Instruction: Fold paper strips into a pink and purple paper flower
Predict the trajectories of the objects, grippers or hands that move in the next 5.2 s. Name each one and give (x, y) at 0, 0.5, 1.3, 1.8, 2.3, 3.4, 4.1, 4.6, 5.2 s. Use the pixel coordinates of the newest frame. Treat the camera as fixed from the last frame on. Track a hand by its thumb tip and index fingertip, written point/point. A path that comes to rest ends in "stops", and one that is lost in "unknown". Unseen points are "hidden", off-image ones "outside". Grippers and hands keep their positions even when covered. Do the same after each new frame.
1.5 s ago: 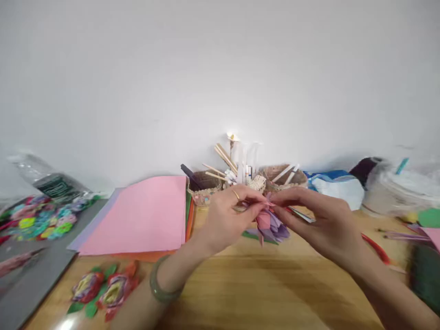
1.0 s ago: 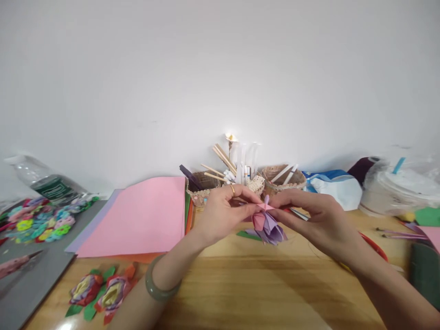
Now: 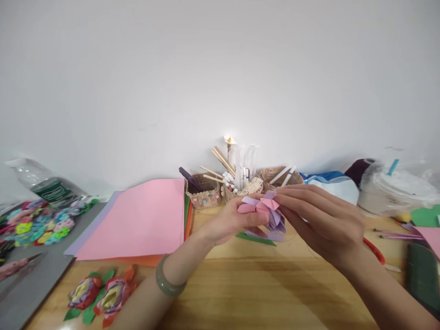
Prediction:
pink and purple paper flower: (266, 213) (255, 195) (255, 202) (250, 202) (249, 198) (282, 278) (270, 208) (266, 213) (267, 213)
left hand: (270, 219)/(274, 203) (260, 205)/(256, 188) (258, 198)/(262, 195) (249, 188)/(252, 190) (241, 184)/(243, 185) (294, 289)/(283, 267) (265, 221)/(266, 203) (257, 207)/(269, 198) (258, 205)/(268, 199)
right hand: (279, 204)/(271, 203) (273, 198)/(278, 215) (262, 204)/(265, 218) (261, 206)/(267, 219) (271, 205)/(288, 226) (274, 193)/(265, 193) (273, 193)/(269, 200) (271, 206)/(264, 203) (275, 207)/(269, 205)

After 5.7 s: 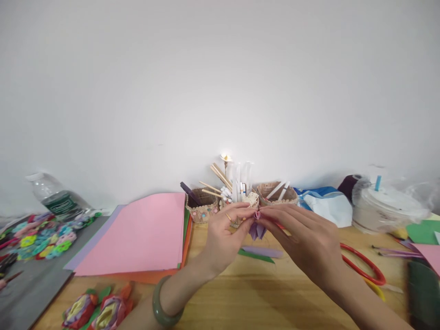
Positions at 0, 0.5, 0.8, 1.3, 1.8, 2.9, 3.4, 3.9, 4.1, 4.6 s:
pink and purple paper flower: (258, 226) (257, 228) (257, 230) (262, 264) (274, 328) (266, 321) (263, 306) (260, 297) (256, 292) (253, 298)
left hand: (251, 219)/(257, 213) (252, 219)/(257, 214) (252, 219)/(257, 215) (259, 248)/(260, 245) (278, 305)/(263, 298) (265, 299)/(257, 294) (255, 285)/(254, 269) outside/(262, 286) (274, 320)/(255, 271) (272, 315)/(269, 279)
right hand: (263, 219)/(259, 219) (264, 220)/(259, 219) (262, 220)/(261, 221) (261, 249)/(270, 252) (270, 305)/(279, 301) (264, 297)/(263, 307) (272, 297)/(266, 297) (281, 281)/(276, 278) (271, 288)/(280, 309) (263, 300)/(273, 314)

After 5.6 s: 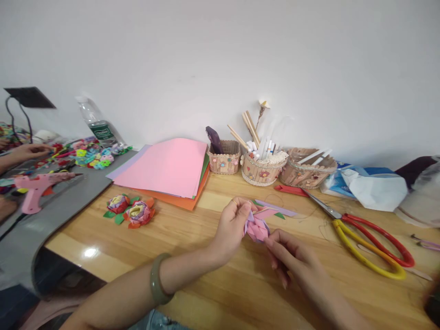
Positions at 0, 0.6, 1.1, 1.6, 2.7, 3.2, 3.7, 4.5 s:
pink and purple paper flower: (256, 227) (263, 233) (275, 239) (267, 224) (265, 228) (268, 231) (264, 234) (259, 225)
left hand: (250, 202)/(253, 211) (261, 206)/(264, 216) (260, 222)/(260, 203) (282, 240)/(278, 214) (281, 240)/(267, 202) (283, 239)/(287, 224) (276, 227)/(277, 225) (263, 208)/(264, 213)
right hand: (263, 236)/(270, 256) (285, 224)/(279, 213) (286, 220)/(286, 226) (300, 220)/(300, 215) (284, 238)/(276, 227) (286, 238)/(277, 229) (283, 244)/(274, 237) (289, 252)/(277, 246)

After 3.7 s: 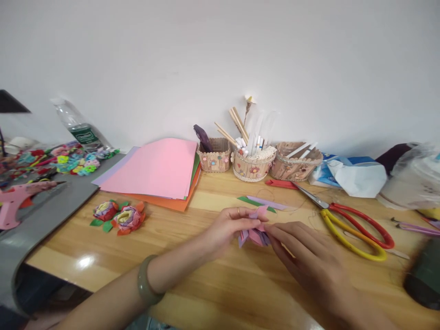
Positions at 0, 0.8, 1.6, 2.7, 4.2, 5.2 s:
pink and purple paper flower: (255, 230) (249, 222) (259, 239) (260, 237) (262, 251) (260, 247)
left hand: (265, 222)/(267, 220) (252, 204)/(254, 208) (264, 219)/(259, 219) (262, 225)/(260, 224) (268, 231)/(256, 231) (266, 229)/(255, 228)
right hand: (273, 238)/(264, 232) (278, 246)/(266, 241) (269, 231)/(264, 226) (272, 229)/(271, 229) (265, 231)/(269, 239) (261, 232)/(261, 235)

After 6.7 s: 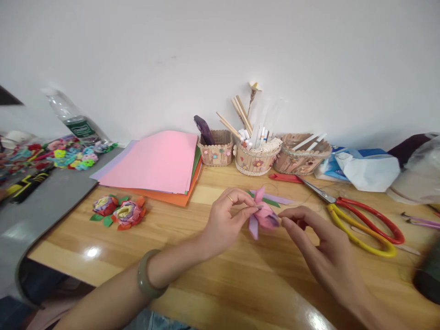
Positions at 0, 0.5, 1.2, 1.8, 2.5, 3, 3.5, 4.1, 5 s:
pink and purple paper flower: (263, 215) (262, 223) (258, 218) (254, 213) (265, 232) (266, 234) (265, 238) (261, 246) (262, 238)
left hand: (256, 206)/(254, 208) (263, 211)/(264, 215) (254, 200)/(251, 206) (250, 194)/(250, 201) (258, 210)/(257, 204) (264, 218)/(270, 217) (274, 228)/(265, 222) (273, 227)/(265, 223) (267, 222)/(259, 220)
right hand: (283, 221)/(277, 222) (269, 220)/(271, 233) (267, 224)/(276, 241) (289, 218)/(295, 238) (276, 218)/(272, 209) (276, 222)/(276, 210) (274, 225)/(280, 225) (271, 224)/(275, 233) (267, 223)/(267, 225)

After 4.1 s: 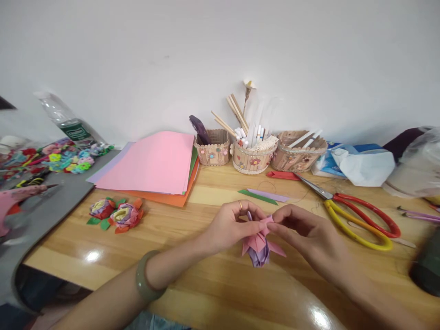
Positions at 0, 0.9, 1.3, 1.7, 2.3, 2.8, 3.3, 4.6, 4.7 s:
pink and purple paper flower: (258, 245) (260, 237) (259, 240) (262, 241) (264, 228) (260, 230) (256, 228) (267, 236) (266, 236)
left hand: (271, 225)/(262, 222) (265, 220)/(257, 219) (265, 219)/(257, 217) (266, 220)/(259, 222) (263, 215)/(263, 217) (255, 206)/(255, 211) (246, 201)/(247, 207) (267, 223)/(264, 216) (267, 222)/(263, 216)
right hand: (268, 222)/(273, 231) (265, 221)/(265, 223) (263, 225)/(265, 229) (265, 224)/(265, 229) (277, 218)/(278, 230) (272, 217)/(280, 234) (268, 219)/(276, 238) (268, 220)/(264, 217) (270, 222)/(264, 218)

